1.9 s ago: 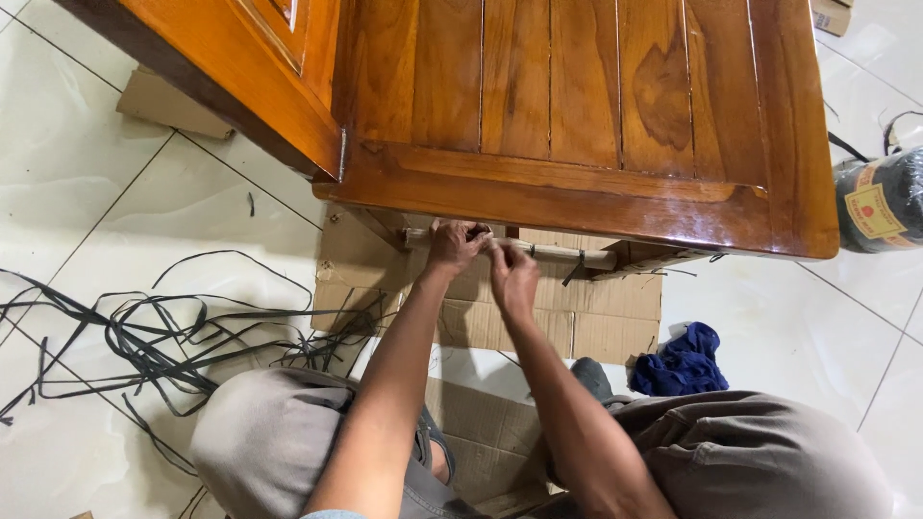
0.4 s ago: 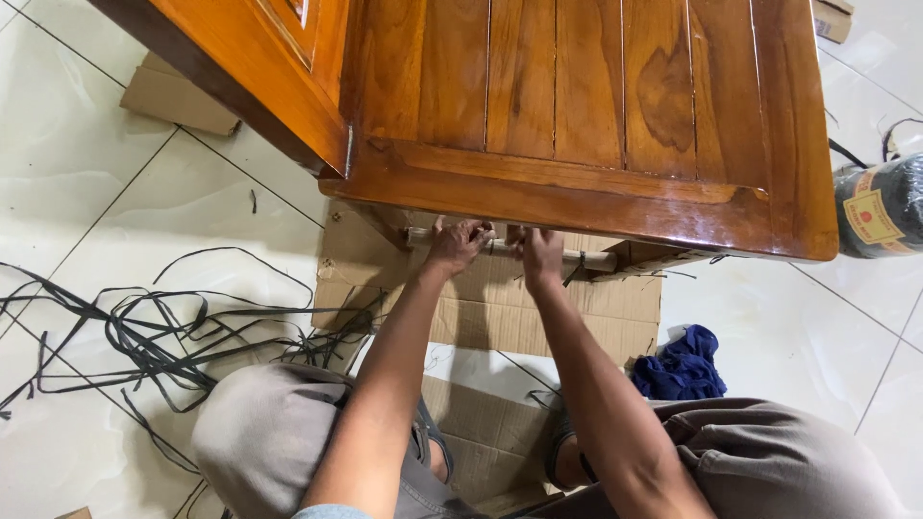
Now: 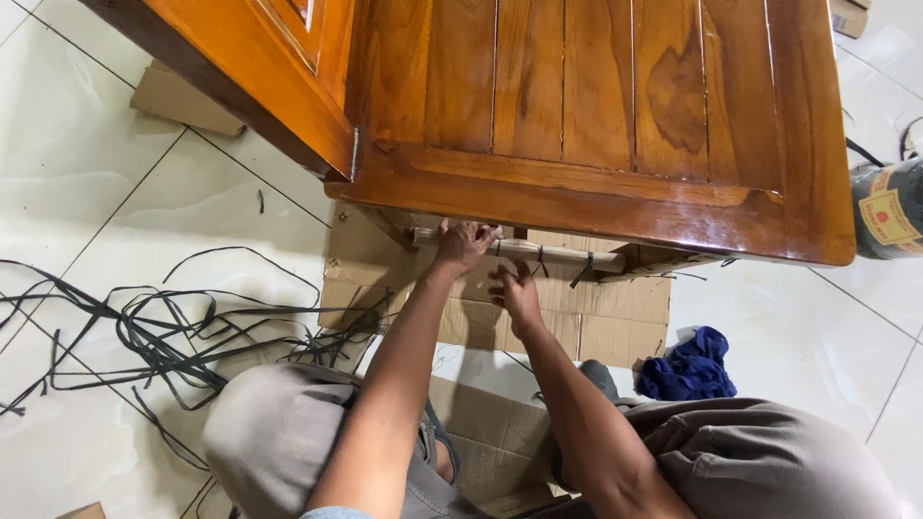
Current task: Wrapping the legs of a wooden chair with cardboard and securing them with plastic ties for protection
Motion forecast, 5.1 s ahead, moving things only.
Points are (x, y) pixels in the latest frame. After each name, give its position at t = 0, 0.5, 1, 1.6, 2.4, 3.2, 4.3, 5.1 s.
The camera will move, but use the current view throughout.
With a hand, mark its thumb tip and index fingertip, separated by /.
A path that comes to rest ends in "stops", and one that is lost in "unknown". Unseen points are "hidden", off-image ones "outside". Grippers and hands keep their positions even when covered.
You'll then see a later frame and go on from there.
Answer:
left hand: (498, 230)/(486, 232) (501, 232)/(487, 228) (495, 227)/(488, 229) (501, 239)/(498, 232) (505, 249)/(505, 246) stops
right hand: (501, 267)/(509, 258) (494, 260)/(495, 257) (493, 267)/(489, 274) (496, 268)/(498, 274) (498, 260)/(500, 260) (507, 259)/(505, 255) (501, 265)/(502, 265) (509, 255)/(517, 255)

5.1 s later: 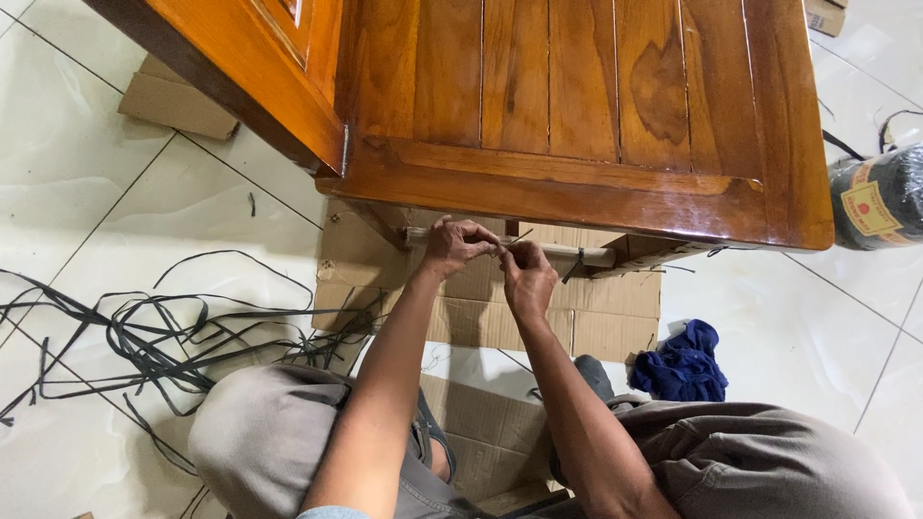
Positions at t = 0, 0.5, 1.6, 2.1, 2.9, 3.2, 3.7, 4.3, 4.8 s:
black plastic tie: (508, 242) (494, 244) (490, 248) (487, 249) (490, 238) stops
left hand: (494, 249)/(495, 243) (496, 239)/(496, 236) (486, 228)/(482, 230) (477, 222)/(467, 226) (490, 224)/(488, 229) (495, 222)/(491, 228) (490, 241)/(494, 237) stops
right hand: (501, 251)/(509, 252) (497, 251)/(491, 251) (498, 270)/(494, 260) (499, 276)/(491, 265) (495, 248)/(494, 239) (488, 246)/(493, 242) (498, 240)/(499, 241) (499, 237)/(510, 235) (498, 243)/(499, 240)

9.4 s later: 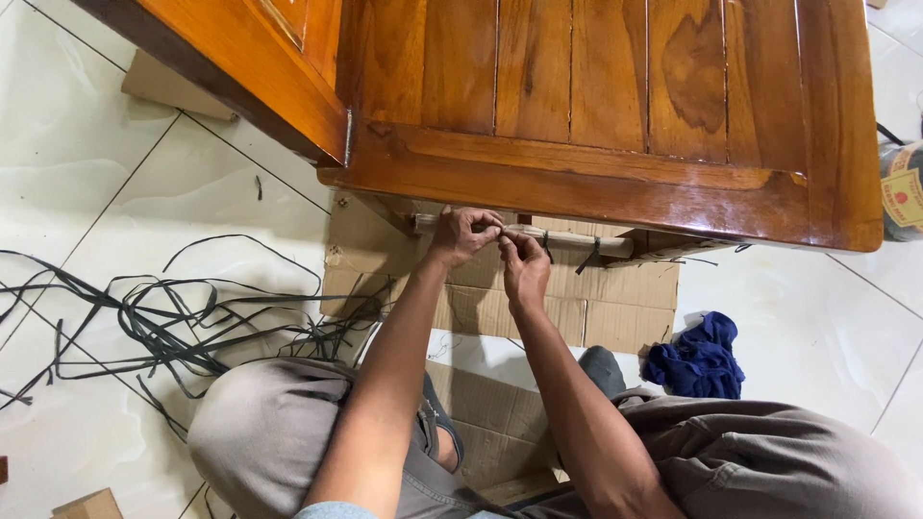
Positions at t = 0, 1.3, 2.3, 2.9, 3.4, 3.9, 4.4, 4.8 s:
black plastic tie: (502, 232) (497, 241) (496, 248) (504, 261) stops
black plastic tie: hidden hidden hidden hidden hidden (357, 339) (395, 330) (391, 344)
left hand: (498, 231)/(500, 229) (497, 224)/(495, 225) (490, 236)/(496, 214) (455, 309)/(460, 299) (389, 327)/(383, 317) (375, 348)/(367, 334) (376, 322)/(370, 320) (335, 305)/(332, 302)
right hand: (504, 239)/(504, 233) (501, 260)/(502, 264) (503, 297)/(506, 302) (504, 326)/(509, 325) (483, 337)/(487, 335) (482, 336)/(485, 331) (482, 333)/(485, 329) (475, 332)/(477, 326)

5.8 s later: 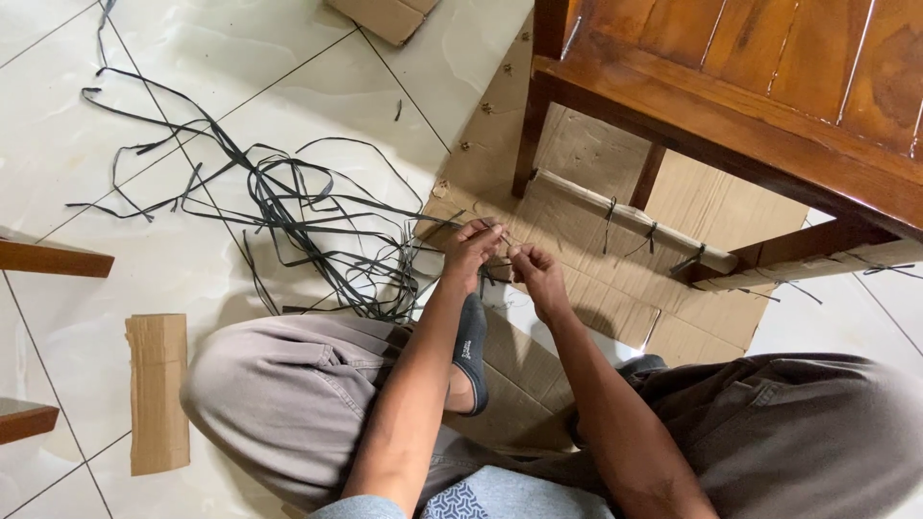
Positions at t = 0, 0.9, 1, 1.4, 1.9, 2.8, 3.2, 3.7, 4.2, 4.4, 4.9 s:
varnished wooden chair: (710, 68) (710, 68) (710, 68) (710, 68) (726, 50) (734, 66) (741, 62) (721, 86) stops
black plastic tie: (508, 245) (546, 246) (557, 246) (639, 279) (715, 297) (762, 287) (701, 273) (576, 253) (568, 249) stops
left hand: (499, 229)/(494, 225) (514, 202)/(516, 207) (524, 197)/(525, 201) (527, 181)/(515, 178) (557, 129)/(526, 113) (558, 176)/(546, 165) (565, 177)/(535, 152) (576, 230)/(584, 222) (543, 225)/(552, 210) (559, 235)/(564, 219) (568, 212)/(564, 207)
right hand: (511, 251)/(513, 257) (572, 273)/(571, 286) (580, 274)/(578, 287) (643, 270)/(641, 282) (762, 254)/(819, 250) (802, 242)/(856, 227) (698, 266)/(697, 264) (571, 265)/(568, 266) (570, 239)/(570, 234) stops

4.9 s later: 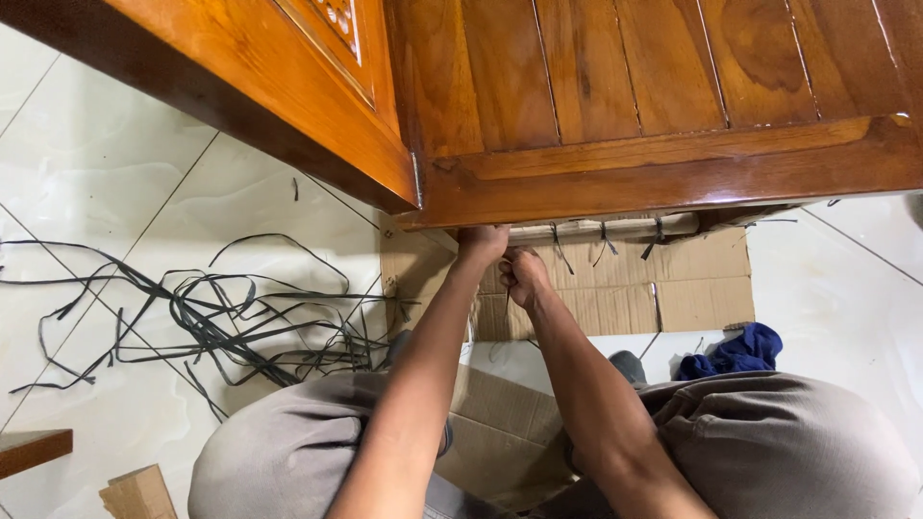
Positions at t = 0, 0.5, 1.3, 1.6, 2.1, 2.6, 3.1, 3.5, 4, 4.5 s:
black plastic tie: (505, 259) (508, 253) (494, 248) (492, 252) (485, 255) (483, 274) (486, 251) (481, 260) (482, 253) (483, 246)
left hand: (492, 227)/(488, 221) (493, 233)/(488, 234) (490, 257)/(489, 254) (490, 262)/(487, 260) (485, 269)/(490, 270) (491, 268)/(491, 262) (479, 252)/(483, 250) (466, 252)/(472, 241) (489, 259)/(477, 259) (479, 248)/(492, 257)
right hand: (503, 254)/(500, 247) (504, 254)/(506, 254) (502, 269)/(499, 273) (497, 270)/(497, 269) (490, 245)/(496, 245) (496, 224)/(493, 240) (484, 218)/(491, 238) (484, 207)/(489, 223) (484, 205)/(488, 213) (484, 221)/(488, 222)

